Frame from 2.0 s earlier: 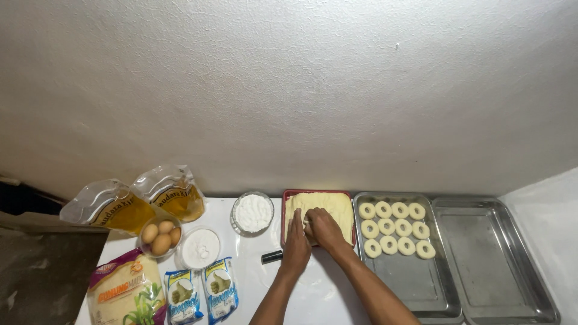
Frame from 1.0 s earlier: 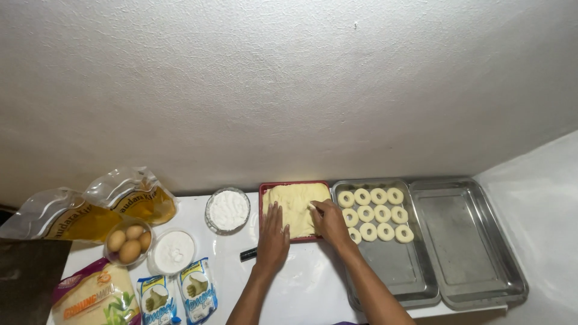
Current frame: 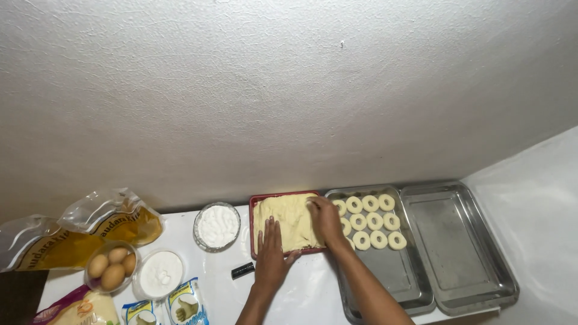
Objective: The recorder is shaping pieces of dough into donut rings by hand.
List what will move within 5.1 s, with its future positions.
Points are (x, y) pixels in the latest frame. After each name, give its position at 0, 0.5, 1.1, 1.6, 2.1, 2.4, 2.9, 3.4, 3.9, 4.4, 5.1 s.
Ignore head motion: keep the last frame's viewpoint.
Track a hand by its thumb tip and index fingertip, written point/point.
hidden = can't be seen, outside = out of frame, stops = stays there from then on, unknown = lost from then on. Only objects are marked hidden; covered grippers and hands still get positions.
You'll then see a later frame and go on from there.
small piece of pale dough: hidden hidden hidden hidden (313, 213) (317, 228) (317, 213) (321, 227) (325, 235) (317, 216) (325, 238)
left hand: (301, 254)/(276, 221) (315, 256)/(307, 215) stops
right hand: (308, 206)/(306, 200) (313, 203)/(314, 190) (315, 207)/(313, 199) (315, 211)/(316, 196) (314, 216)/(312, 209) (319, 233)/(316, 224) (321, 221)/(317, 204) (320, 233)/(322, 221) (321, 240)/(324, 227) (314, 221)/(318, 201) (321, 246)/(322, 234)

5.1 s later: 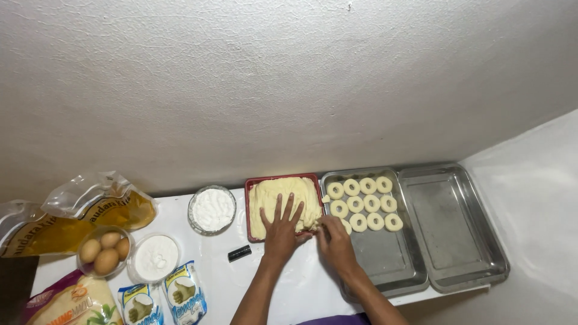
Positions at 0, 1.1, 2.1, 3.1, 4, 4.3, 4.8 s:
small piece of pale dough: (322, 222) (315, 215) (319, 218) (314, 238) (315, 258) (315, 250) (316, 241)
right hand: (318, 231)/(319, 219) (316, 211)/(317, 197) (313, 219)/(318, 202) (313, 219)/(323, 214) (317, 251)/(321, 243) (324, 252)/(322, 245) (318, 230)/(325, 217)

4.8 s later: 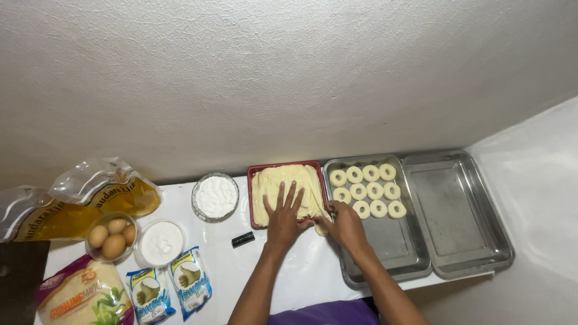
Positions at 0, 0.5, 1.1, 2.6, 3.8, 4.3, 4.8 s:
small piece of pale dough: (321, 228) (317, 228) (320, 235) (319, 240) (317, 255) (308, 251) (292, 254)
left hand: (314, 227)/(303, 188) (313, 228)/(303, 189) (315, 228)/(303, 189) (313, 236)/(318, 215) (261, 254)/(259, 240) (268, 257)/(271, 248) (296, 247)/(300, 236)
right hand: (322, 218)/(330, 205) (322, 226)/(324, 222) (328, 241)/(328, 231) (320, 226)/(311, 221) (302, 247)/(304, 224) (313, 237)/(306, 231) (294, 254)/(288, 221)

